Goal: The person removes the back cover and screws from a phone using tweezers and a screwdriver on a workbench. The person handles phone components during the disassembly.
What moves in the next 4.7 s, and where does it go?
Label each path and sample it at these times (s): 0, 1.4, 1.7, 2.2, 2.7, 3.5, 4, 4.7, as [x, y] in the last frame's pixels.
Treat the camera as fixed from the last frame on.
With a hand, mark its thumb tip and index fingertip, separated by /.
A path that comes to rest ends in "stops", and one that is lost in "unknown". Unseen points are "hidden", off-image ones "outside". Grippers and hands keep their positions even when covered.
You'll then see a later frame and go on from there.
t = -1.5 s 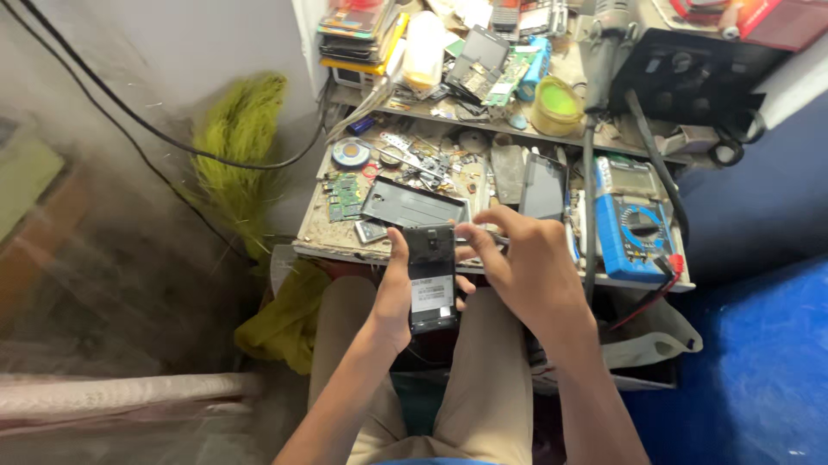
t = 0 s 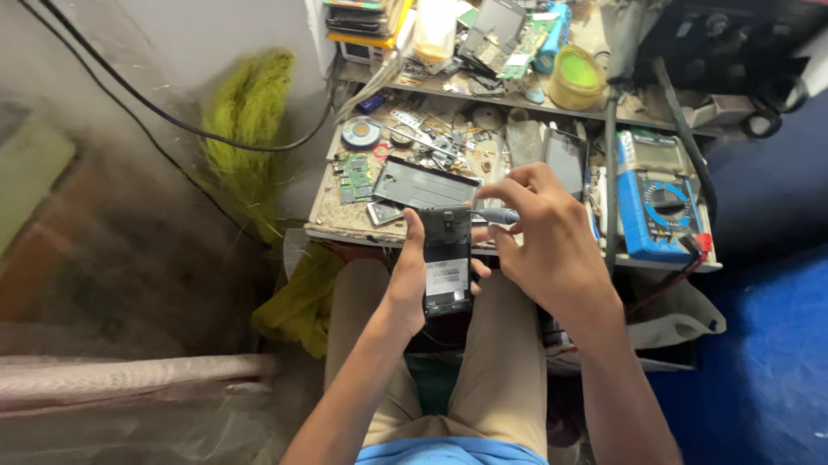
silver precision screwdriver: [499, 216] [498, 213] [499, 213] [497, 213] [499, 213] [505, 213] [509, 207] [516, 201]
right hand: [485, 221]/[486, 195] [477, 216]/[483, 192] [473, 212]/[475, 188] [476, 217]/[480, 187] [477, 213]/[482, 199] [478, 213]/[488, 200] [475, 202]/[493, 203] [483, 203]/[490, 184]

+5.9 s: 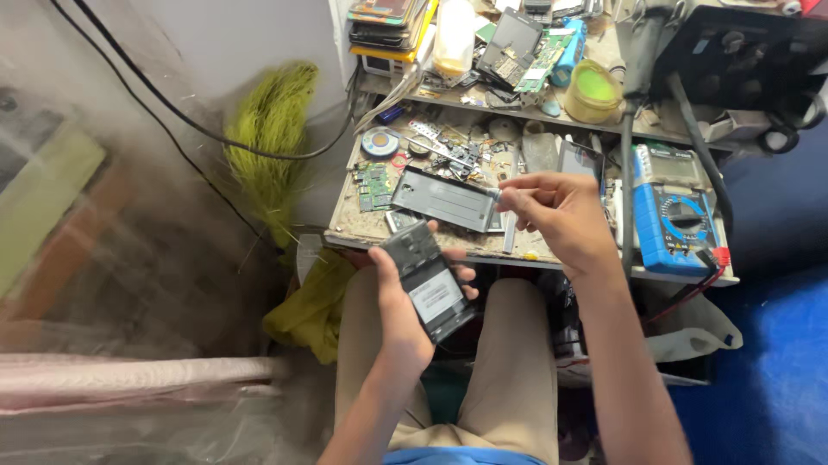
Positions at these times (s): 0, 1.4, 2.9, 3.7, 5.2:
black phone with white label: [428, 283] [440, 363] [461, 305] [468, 306] [469, 311]
silver precision screwdriver: [528, 199] hidden [535, 333] [511, 318] [517, 312]
left hand: [372, 252]/[435, 228] [402, 331]/[448, 328] [421, 270]/[495, 276] [440, 275]/[488, 261] [441, 277]/[482, 281]
right hand: [503, 194]/[499, 187] [460, 207]/[465, 205] [515, 335]/[526, 317] [488, 305]/[497, 299] [486, 300]/[495, 292]

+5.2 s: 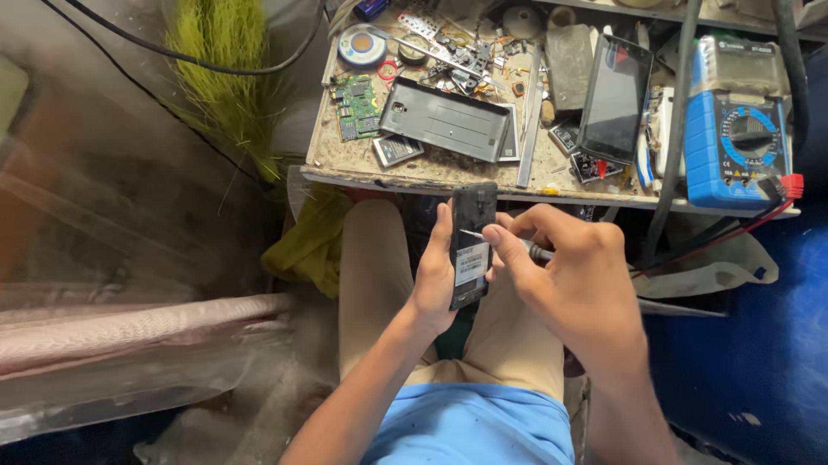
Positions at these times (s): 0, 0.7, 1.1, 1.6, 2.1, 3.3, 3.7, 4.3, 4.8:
black phone with white label: [472, 245] [472, 243] [473, 242] [476, 243] [474, 243] [474, 242] [475, 242] [477, 227] [477, 215]
silver precision screwdriver: [530, 251] [529, 235] [516, 241] [515, 240] [523, 243] [510, 239] [516, 235] [514, 218] [513, 201]
left hand: [438, 207]/[488, 209] [437, 206]/[498, 224] [441, 203]/[495, 217] [445, 205]/[496, 220] [443, 204]/[499, 220] [441, 205]/[495, 218] [440, 204]/[502, 219] [433, 186]/[499, 200] [412, 177]/[493, 173]
right hand: [493, 237]/[504, 227] [493, 228]/[502, 217] [484, 241]/[487, 220] [479, 242]/[489, 219] [491, 237]/[491, 215] [475, 247]/[487, 222] [479, 238]/[498, 217] [477, 216]/[492, 204] [474, 208]/[491, 179]

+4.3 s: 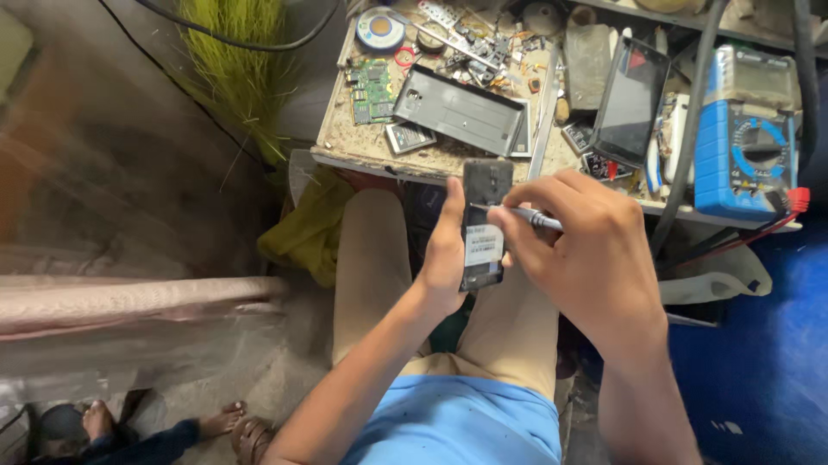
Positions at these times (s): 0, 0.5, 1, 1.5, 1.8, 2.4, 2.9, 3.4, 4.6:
black phone with white label: [485, 225] [488, 212] [489, 213] [490, 214] [488, 215] [490, 215] [490, 216] [489, 223] [464, 302]
silver precision screwdriver: [530, 216] [530, 198] [539, 198] [548, 198] [542, 200] [534, 199] [544, 196] [580, 180] [506, 97]
left hand: [445, 181]/[509, 200] [426, 169]/[506, 172] [432, 167]/[509, 179] [435, 167]/[515, 184] [434, 170]/[514, 184] [433, 171]/[511, 177] [435, 170]/[513, 183] [428, 178]/[522, 189] [444, 263]/[488, 275]
right hand: [494, 210]/[509, 201] [490, 203]/[508, 176] [498, 198]/[511, 181] [504, 198]/[513, 166] [506, 185]/[506, 166] [497, 203]/[504, 166] [501, 197]/[505, 187] [549, 175]/[549, 152] [480, 106]/[485, 95]

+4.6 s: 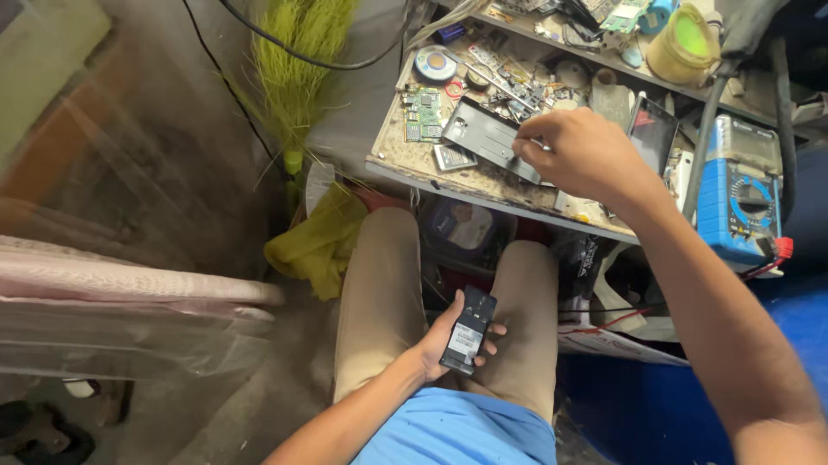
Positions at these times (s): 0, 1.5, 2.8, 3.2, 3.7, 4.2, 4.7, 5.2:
black phone with white label: [468, 329] [483, 312] [484, 295] [484, 301] [469, 290] [467, 291] stops
silver precision screwdriver: [541, 142] [555, 343] [571, 351] [574, 358] [514, 382] stops
left hand: [454, 289]/[493, 306] [447, 281]/[510, 285] [445, 269]/[502, 259] [441, 273]/[500, 262] [404, 263]/[491, 255] [406, 269]/[479, 251] [424, 274]/[468, 248] [425, 276]/[469, 254]
right hand: [519, 146]/[521, 138] [540, 335]/[549, 321] [566, 340]/[565, 330] [570, 347]/[568, 341] [499, 372]/[508, 359] [491, 371]/[498, 359] [488, 363]/[493, 364] [486, 375]/[494, 357]

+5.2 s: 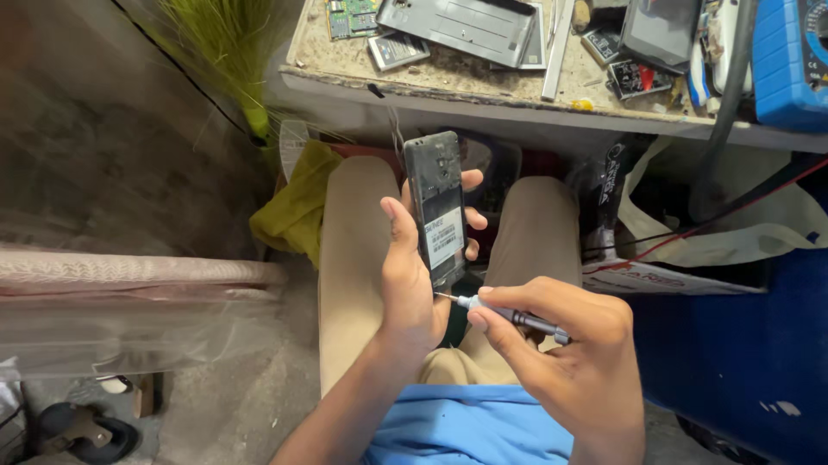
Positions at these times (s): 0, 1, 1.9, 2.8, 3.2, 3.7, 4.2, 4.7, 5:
black phone with white label: [437, 212] [492, 64] [492, 66] stops
silver precision screwdriver: [510, 315] [571, 172] [570, 177] [562, 174] stops
left hand: [382, 198]/[443, 164] [430, 43]/[514, 8] [445, 45]/[499, 9] [445, 43]/[496, 9] [442, 45]/[498, 10] [444, 46]/[495, 11] [444, 47]/[495, 16] [446, 44]/[496, 22] [445, 48]/[493, 23]
right hand: [477, 314]/[487, 290] [537, 147]/[554, 148] [531, 151]/[549, 154] [524, 179]/[533, 143] [534, 155]/[550, 154] [526, 168]/[543, 145] [525, 183]/[544, 146] [530, 165]/[548, 152] [525, 176]/[542, 153]

